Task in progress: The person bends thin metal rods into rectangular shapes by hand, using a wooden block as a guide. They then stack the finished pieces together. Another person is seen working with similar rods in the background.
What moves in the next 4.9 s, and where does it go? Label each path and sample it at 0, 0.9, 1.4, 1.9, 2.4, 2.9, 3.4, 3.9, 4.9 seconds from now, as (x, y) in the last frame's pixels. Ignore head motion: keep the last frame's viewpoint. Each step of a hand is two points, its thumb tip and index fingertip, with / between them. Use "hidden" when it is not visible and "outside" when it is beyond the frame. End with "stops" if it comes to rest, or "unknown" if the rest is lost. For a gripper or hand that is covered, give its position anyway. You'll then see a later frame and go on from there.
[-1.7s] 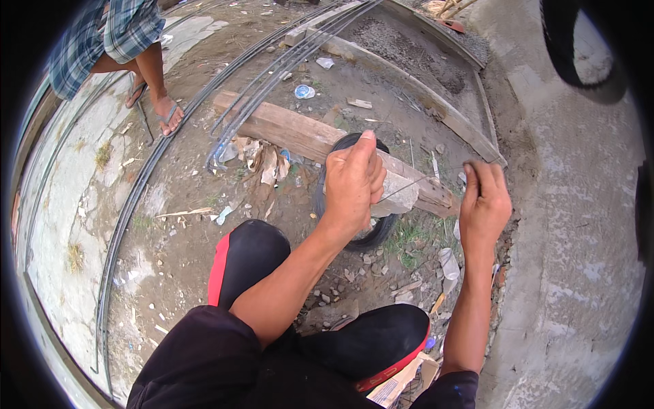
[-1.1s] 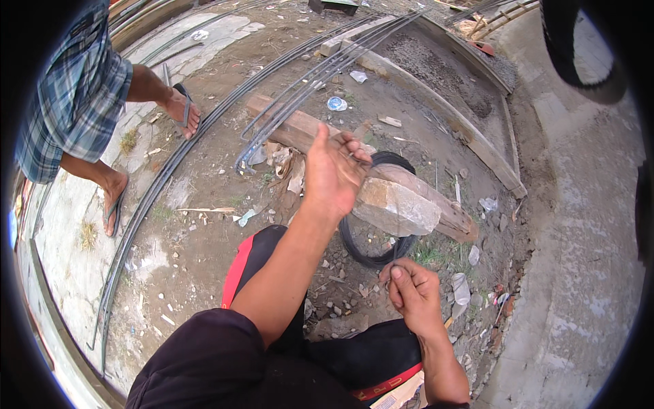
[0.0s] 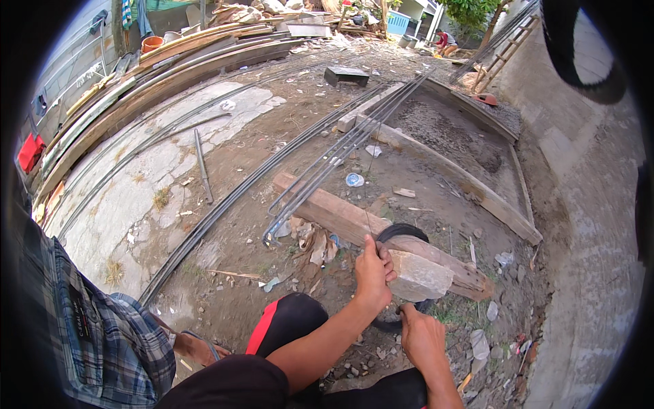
thin piece of tie wire: (388, 286) (381, 291) (386, 289) (413, 279) (395, 308) (380, 295) (409, 277) (425, 283) (409, 307)
left hand: (362, 234)/(383, 252) (317, 210)/(341, 239) (323, 213)/(346, 243) (357, 217)/(369, 255) (309, 215)/(337, 225) (322, 219)/(343, 242) (355, 220)/(365, 255) (389, 234)/(386, 271) (392, 244)/(394, 269)
right hand: (405, 317)/(407, 313) (405, 310)/(417, 290) (411, 306)/(415, 293) (415, 305)/(418, 306) (451, 348)/(452, 343) (398, 326)/(409, 312) (439, 288)/(442, 278) (450, 299)/(449, 292) (418, 327)/(422, 326)

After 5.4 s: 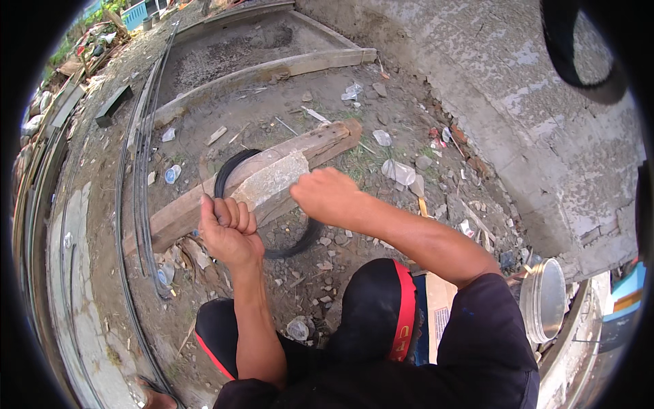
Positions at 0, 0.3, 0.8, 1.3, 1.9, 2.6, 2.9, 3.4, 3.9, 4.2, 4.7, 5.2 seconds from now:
thin piece of tie wire: (273, 210) (253, 192) (320, 216) (334, 260) (366, 235) (389, 215) (364, 236) hidden hidden hidden hidden hidden
bunch of rectangular steel stirrups: hidden hidden hidden hidden hidden (474, 284) (474, 284) (463, 305) (494, 272) (378, 243) (296, 286) (286, 292)
left hand: (201, 198)/(220, 226) (192, 200)/(212, 230) (152, 231)/(164, 236) (153, 229)/(177, 221) (179, 203)/(192, 226) (244, 188)/(249, 193) (256, 194)/(255, 197) (311, 197)/(305, 201) (293, 190)/(283, 194) (300, 205)/(283, 206) (270, 221)/(258, 224) (265, 223)/(253, 223)
right hand: (303, 218)/(305, 212) (279, 195)/(283, 194) (328, 220)/(332, 221) (342, 257)/(339, 265) (374, 267)/(367, 270) (391, 211)/(391, 213) (363, 250)/(364, 237) (458, 289)/(466, 288) (516, 252)/(512, 261) (420, 217)/(417, 226) (356, 255)/(359, 247) (323, 265)/(320, 260)

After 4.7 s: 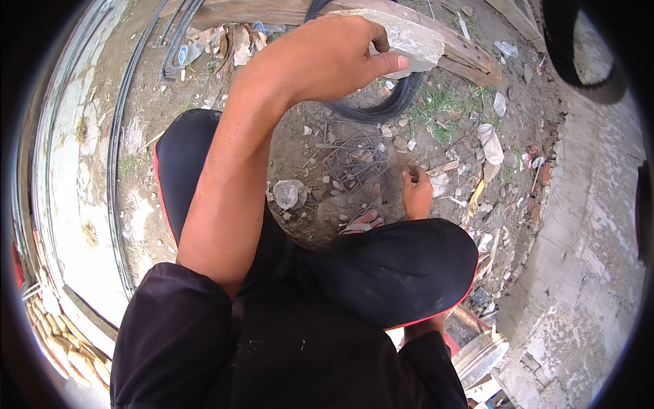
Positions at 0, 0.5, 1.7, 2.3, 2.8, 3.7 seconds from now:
bunch of rectangular steel stirrups: (356, 162) (336, 158) outside outside outside hidden
rectangular steel stirrup: hidden hidden hidden (555, 18) outside outside
left hand: (407, 64)/(375, 53) (402, 58)/(373, 46) outside outside outside outside
right hand: (403, 174)/(411, 169) (371, 154)/(371, 146) (361, 173)/(363, 162) (525, 70)/(529, 45) (397, 60)/(410, 27) (376, 84)/(388, 62)

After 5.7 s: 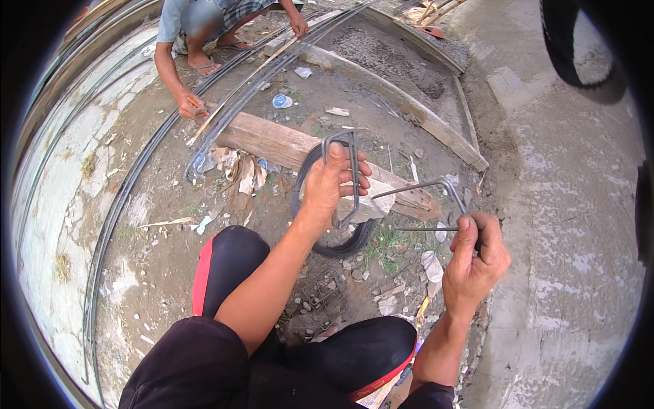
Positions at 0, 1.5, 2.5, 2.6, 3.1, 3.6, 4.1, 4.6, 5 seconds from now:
bunch of rectangular steel stirrups: (341, 178) (355, 203) (345, 179) (349, 184) (342, 185) (349, 191) (350, 189) (355, 187) (342, 181)
rectangular steel stirrup: hidden (322, 295) (421, 236) (429, 239) (402, 191) (371, 172) (354, 189) hidden hidden
left hand: (327, 141)/(365, 162) (365, 156)/(364, 162) (374, 168)/(370, 157) (377, 170)/(372, 159) (357, 154)/(366, 161) (348, 149)/(368, 164) (360, 158)/(364, 172) (360, 160)/(371, 176) (328, 141)/(354, 167)
right hand: (465, 219)/(463, 224) (313, 307)/(317, 298) (418, 229)/(416, 213) (429, 217)/(423, 203) (439, 201)/(441, 200) (392, 187)/(395, 191) (372, 204)/(376, 202) (368, 207)/(376, 208) (339, 218)/(352, 197)

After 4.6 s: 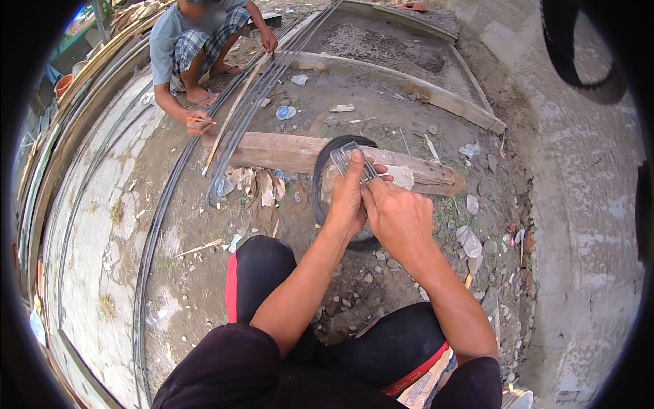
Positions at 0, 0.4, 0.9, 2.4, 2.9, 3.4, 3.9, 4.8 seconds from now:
bunch of rectangular steel stirrups: (355, 176) (339, 173) (337, 174) (363, 186) (370, 192) (373, 194) (378, 197) (372, 198)
rectangular steel stirrup: hidden hidden hidden (430, 178) (413, 187) (426, 186) (409, 193) (416, 190)
left hand: (351, 149)/(372, 163) (314, 139)/(353, 158) (329, 139)/(354, 159) (387, 165)/(381, 171) (380, 166)/(391, 175) (344, 152)/(397, 173) (377, 161)/(396, 183) (363, 149)/(396, 185)
right hand: (370, 192)/(379, 192) (343, 209)/(352, 186) (332, 205)/(341, 181) (440, 196)/(430, 203) (418, 195)/(408, 204) (435, 197)/(422, 205) (423, 202)/(412, 211) (424, 199)/(416, 200)

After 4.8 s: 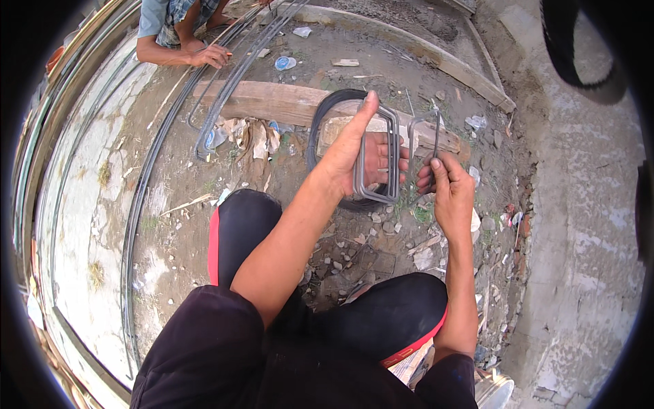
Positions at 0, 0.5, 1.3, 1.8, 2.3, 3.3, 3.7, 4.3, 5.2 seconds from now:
bunch of rectangular steel stirrups: (376, 153) (380, 160) (384, 157) (382, 151) (377, 151) (352, 149) (364, 150) (374, 153) (384, 158)
rectangular steel stirrup: (425, 151) (447, 165) (441, 157) (434, 144) (390, 148) hidden hidden hidden hidden
rectangular steel stirrup: (374, 266) (374, 266) hidden hidden hidden (375, 260) (425, 246) (398, 147) (394, 156)
left hand: (371, 98)/(405, 142) (369, 94)/(418, 154) (393, 134)/(413, 142) (407, 135)/(403, 131) (397, 122)/(395, 132) (326, 76)/(340, 92) (360, 101)/(379, 139) (371, 104)/(394, 141) (404, 124)/(399, 140)
right hand: (434, 161)/(424, 162) (459, 159)/(455, 150) (451, 163)/(441, 168) (453, 163)/(447, 166) (397, 174)/(404, 167) (362, 258)/(372, 258) (431, 235)/(429, 244) (407, 199)/(406, 190) (404, 213)/(407, 191)

